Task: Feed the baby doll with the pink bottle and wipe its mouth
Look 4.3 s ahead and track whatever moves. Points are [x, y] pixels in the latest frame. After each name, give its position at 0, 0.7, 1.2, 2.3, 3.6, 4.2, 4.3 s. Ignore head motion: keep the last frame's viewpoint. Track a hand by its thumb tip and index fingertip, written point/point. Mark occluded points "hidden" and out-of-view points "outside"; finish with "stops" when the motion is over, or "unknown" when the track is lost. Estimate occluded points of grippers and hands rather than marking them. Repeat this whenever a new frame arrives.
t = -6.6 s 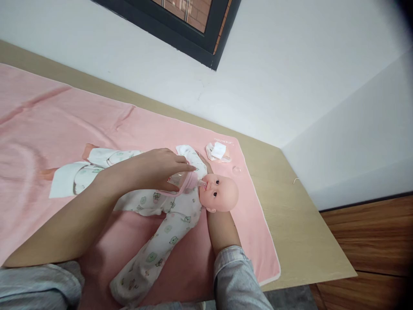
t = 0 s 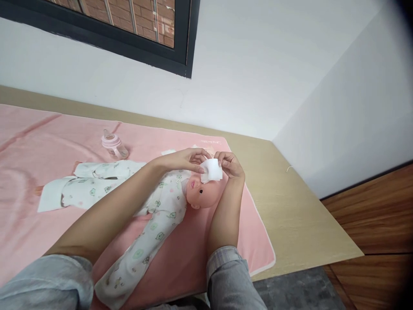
white folded wipe: [212, 170] [190, 166] [186, 184] [188, 185] [191, 180] [192, 185] [192, 184]
left hand: [205, 171]/[212, 162] [192, 168]/[195, 167] [187, 183]/[179, 184] [184, 183]/[179, 184] [187, 177]/[194, 181] [184, 181]/[194, 187] [185, 180]/[195, 186]
right hand: [224, 162]/[219, 165] [199, 171]/[196, 164] [215, 160]/[211, 157] [209, 160]/[206, 159] stops

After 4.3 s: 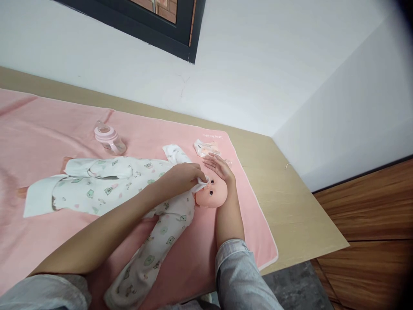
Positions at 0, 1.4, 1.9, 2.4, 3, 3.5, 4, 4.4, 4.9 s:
left hand: [194, 180]/[204, 187] [198, 186]/[192, 189] [194, 183]/[190, 186] [195, 179]/[194, 182] [198, 176]/[199, 180] [202, 183]/[197, 188] [200, 180]/[198, 185] [200, 179]/[196, 184] [197, 185]/[193, 188]

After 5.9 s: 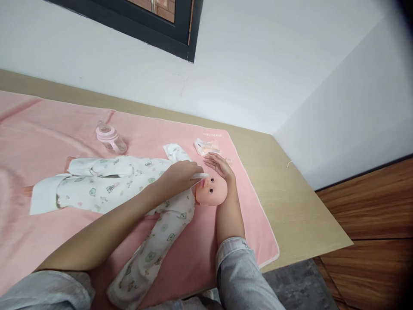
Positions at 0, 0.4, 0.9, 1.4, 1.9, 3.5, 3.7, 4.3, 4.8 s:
pink baby bottle: [112, 139] [112, 139] [112, 139] [112, 139] [112, 139] [112, 139] [112, 139] [107, 138] [104, 137]
white folded wipe: [200, 177] [201, 176] [204, 180] [204, 178] [194, 161] [210, 145] stops
left hand: [199, 176]/[198, 180] [200, 176]/[200, 180] [203, 180]/[199, 185] [204, 177]/[200, 182] [198, 162]/[199, 163] [119, 122]/[122, 122] [104, 118]/[98, 106] unknown
right hand: [212, 155]/[210, 154] [213, 156]/[210, 154] [212, 156]/[210, 154] [213, 156]/[210, 154] [219, 154]/[215, 155] [213, 145]/[211, 142] [220, 145]/[217, 143] [225, 160]/[234, 154] [225, 165]/[233, 156]

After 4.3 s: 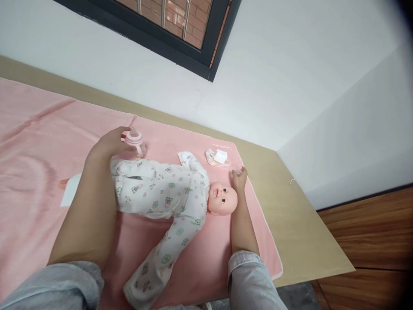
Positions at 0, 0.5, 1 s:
pink baby bottle: [136, 142] [133, 140] [182, 143]
clear bottle cap: [237, 173] [236, 172] [245, 152]
right hand: [234, 171]/[242, 167] [233, 176]/[241, 168] [238, 157]/[249, 146]

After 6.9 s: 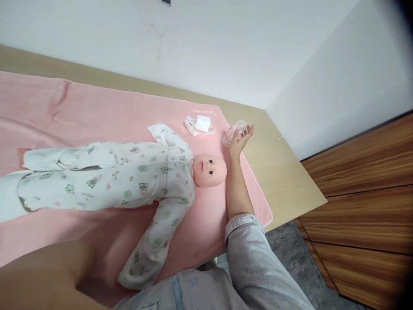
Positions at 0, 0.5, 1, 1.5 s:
pink baby bottle: [232, 136] [234, 132] [235, 130] [207, 122]
clear bottle cap: [241, 127] [241, 125] [245, 122] [232, 103]
right hand: [238, 130]/[253, 124] [231, 131]/[247, 118] [235, 125]/[253, 114] [212, 117]/[249, 81]

